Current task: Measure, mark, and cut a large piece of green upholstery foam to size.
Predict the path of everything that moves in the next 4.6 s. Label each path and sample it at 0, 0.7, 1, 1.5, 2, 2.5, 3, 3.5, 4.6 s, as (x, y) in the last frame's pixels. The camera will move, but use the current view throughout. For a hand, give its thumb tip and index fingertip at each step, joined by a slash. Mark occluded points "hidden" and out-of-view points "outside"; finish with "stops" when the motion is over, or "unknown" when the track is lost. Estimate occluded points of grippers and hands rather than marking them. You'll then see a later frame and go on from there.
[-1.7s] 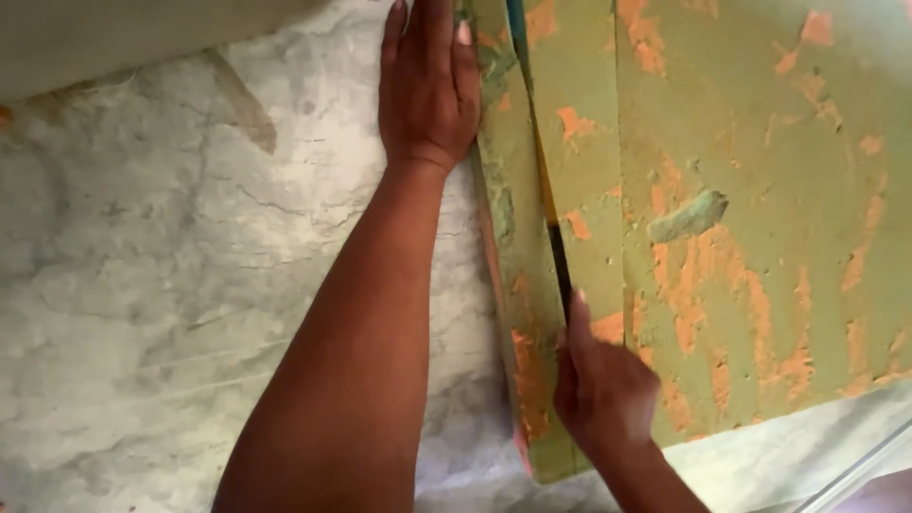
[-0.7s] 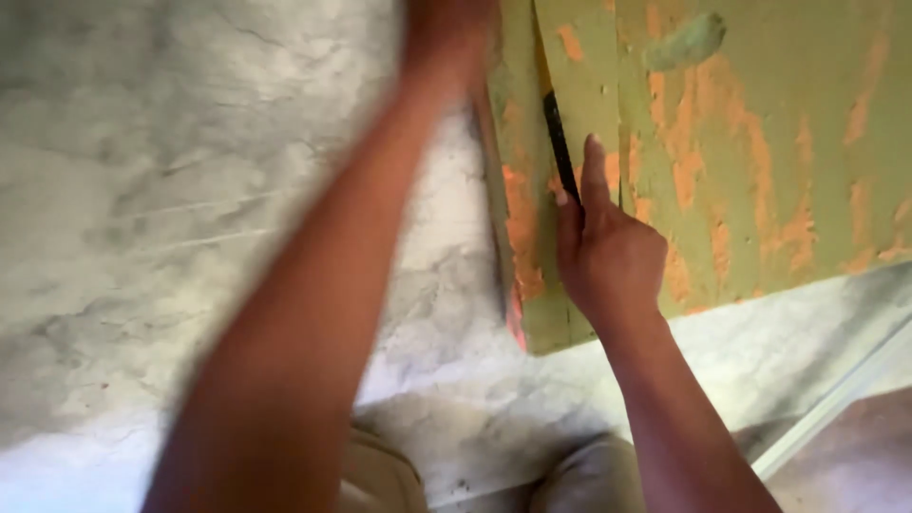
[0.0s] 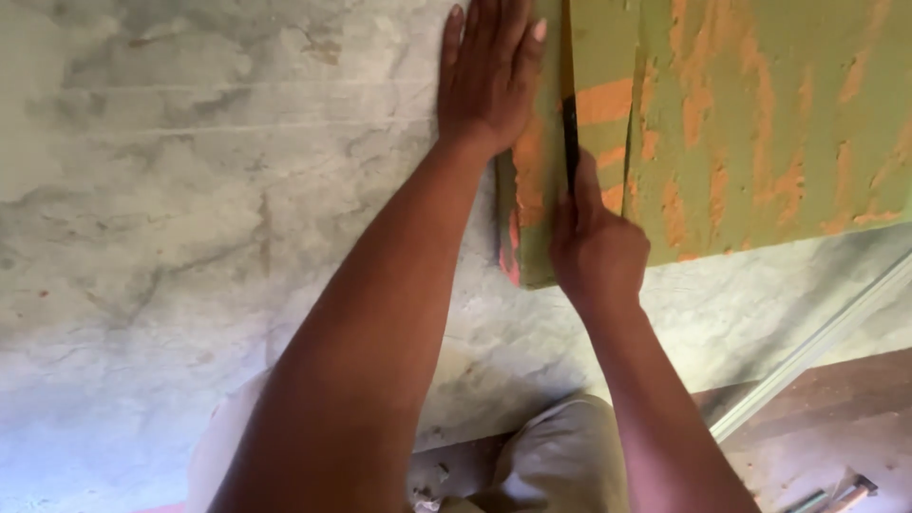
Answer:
yellow and black hacksaw blade: (569, 97) (565, 256) (584, 354) outside outside outside (582, 205) (576, 39) (551, 229)
right hand: (564, 194)/(586, 144) (560, 333)/(581, 298) (581, 410)/(601, 375) (603, 128)/(635, 63) (582, 93)/(612, 34) outside (584, 289)/(599, 237) (571, 159)/(596, 99) (544, 305)/(563, 270)

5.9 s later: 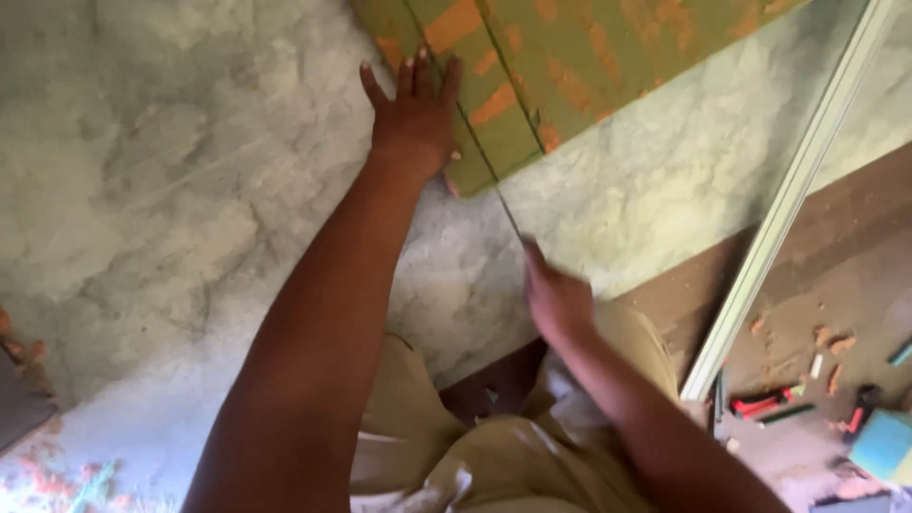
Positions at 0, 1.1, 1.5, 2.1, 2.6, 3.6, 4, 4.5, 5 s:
yellow and black hacksaw blade: (506, 209) (487, 187) (511, 243) (504, 238) (543, 300) outside outside outside outside
right hand: (533, 267)/(532, 240) (520, 253)/(519, 224) (541, 297)/(546, 279) (541, 301)/(541, 281) (573, 403)/(580, 390) outside (433, 20)/outside (449, 78)/outside (458, 87)/(444, 12)

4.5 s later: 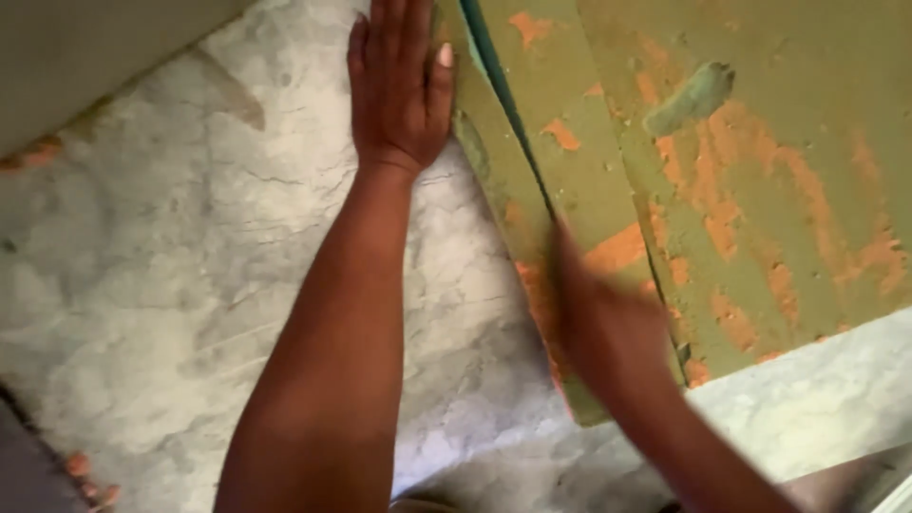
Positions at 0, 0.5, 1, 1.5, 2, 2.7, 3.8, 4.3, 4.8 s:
yellow and black hacksaw blade: (537, 174) (553, 202) (612, 373) (602, 268) (616, 362) (590, 342) (638, 333) (594, 165) (542, 108)
narrow green foam strip: (494, 150) (494, 150) (494, 150) (485, 151) (494, 165) (495, 186) (517, 193) (509, 151) (509, 151)
left hand: (448, 55)/outside (443, 47)/outside (520, 151)/(513, 106) (534, 226)/(563, 153) (529, 228)/(551, 164) (510, 230)/(550, 161) (517, 214)/(532, 154) (489, 84)/(472, 11) (487, 84)/(460, 6)
right hand: (577, 313)/(575, 234) (590, 334)/(587, 269) (635, 453)/(635, 409) (580, 350)/(599, 289) (629, 448)/(626, 399) (617, 445)/(613, 398) (645, 430)/(656, 385) (594, 252)/(603, 200) (570, 220)/(576, 161)

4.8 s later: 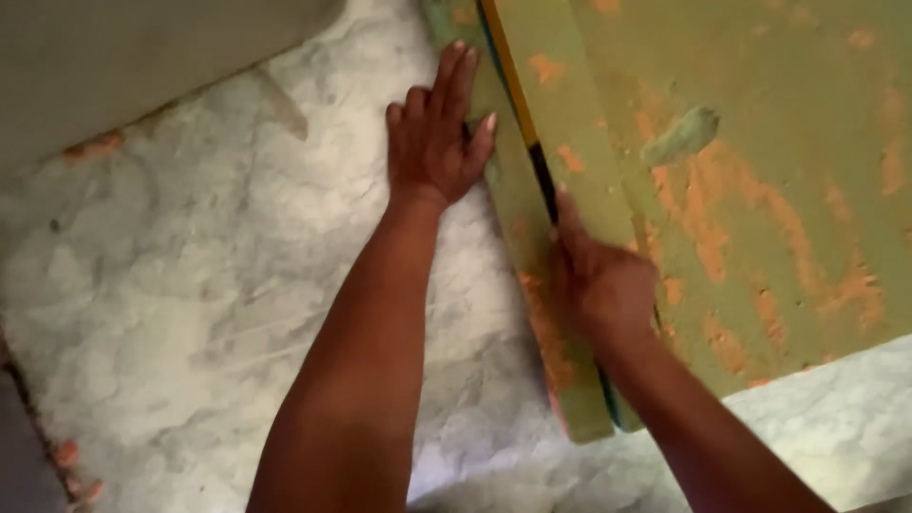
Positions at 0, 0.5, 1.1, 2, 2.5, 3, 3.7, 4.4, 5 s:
yellow and black hacksaw blade: (532, 137) (492, 33) (528, 139) (568, 290) (609, 429) (692, 489) (856, 429) stops
narrow green foam strip: (509, 178) (509, 178) (509, 178) (495, 165) (500, 183) (457, 285) (366, 326) stops
left hand: (488, 117)/(467, 49) (483, 123)/(465, 55) (480, 112)/(458, 53) (466, 113)/(446, 49) (457, 108)/(470, 54) (470, 231)/(448, 159) (611, 336)/(544, 294) (621, 321)/(541, 309) (570, 296)/(520, 253)
right hand: (556, 241)/(563, 187) (520, 149)/(517, 90) (547, 249)/(547, 187) (605, 408)/(590, 336) outside/(634, 492) outside (696, 308)/(726, 257) (620, 274)/(650, 221) (672, 274)/(704, 217)

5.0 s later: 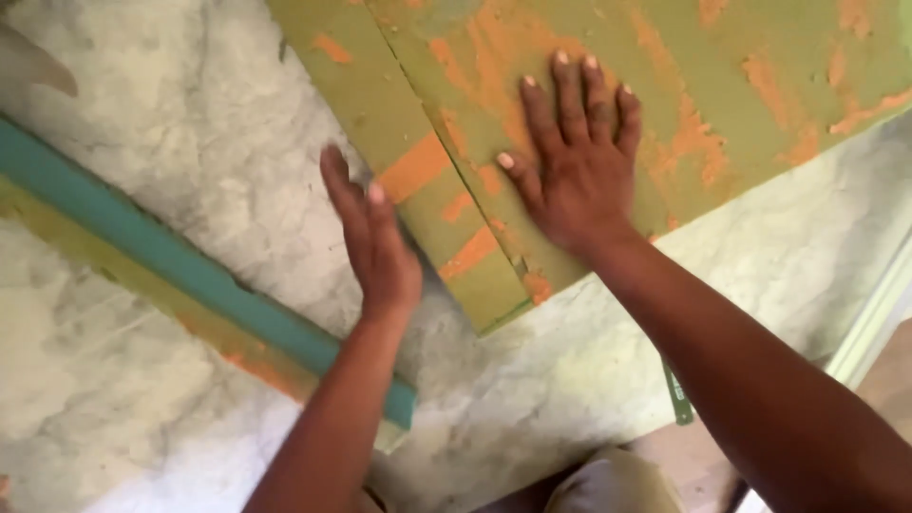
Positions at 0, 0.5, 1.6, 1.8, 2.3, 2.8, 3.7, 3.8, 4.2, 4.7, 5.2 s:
left hand: (374, 181)/(332, 145) (416, 120)/(361, 95) (451, 202)/(403, 161) (447, 201)/(399, 160) (466, 191)/(408, 163) (293, 232)/(217, 183) (277, 227)/(240, 198) (291, 238)/(258, 209) (278, 235)/(245, 200) (285, 243)/(256, 210) (290, 242)/(256, 208)
right hand: (507, 144)/(536, 68) (485, 162)/(474, 109) (515, 198)/(519, 137) (513, 200)/(519, 135) (512, 189)/(529, 126) (457, 237)/(476, 152) (333, 138)/(318, 19) (321, 134)/outside (331, 96)/outside (308, 30)/outside outside

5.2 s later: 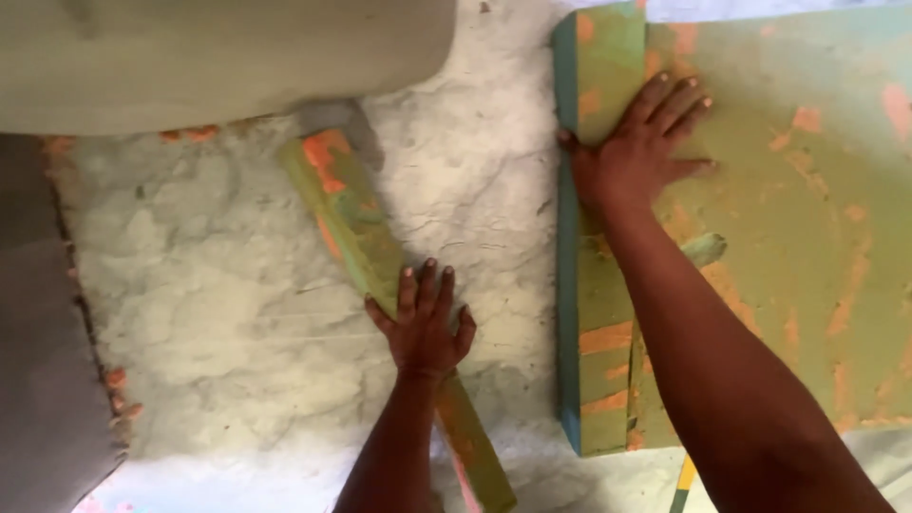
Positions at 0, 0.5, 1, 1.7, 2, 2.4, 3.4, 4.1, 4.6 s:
narrow green foam strip: (396, 306) (396, 306) (396, 306) (396, 306) (396, 306) (396, 306) (494, 362) outside hidden
long white metal straightedge: (877, 494) (877, 494) (877, 494) (877, 494) (877, 494) (877, 494) outside outside outside
left hand: (459, 312)/(445, 275) (459, 309)/(447, 272) (460, 305)/(444, 267) (455, 302)/(437, 263) (454, 300)/(433, 259) (462, 285)/(443, 242) (481, 417)/(412, 386) outside unknown
right hand: (552, 140)/(660, 74) (558, 244)/(675, 220) (551, 302)/(650, 271) (537, 335)/(607, 284) (547, 343)/(610, 286) (703, 470)/(758, 506) outside outside/(694, 512) outside

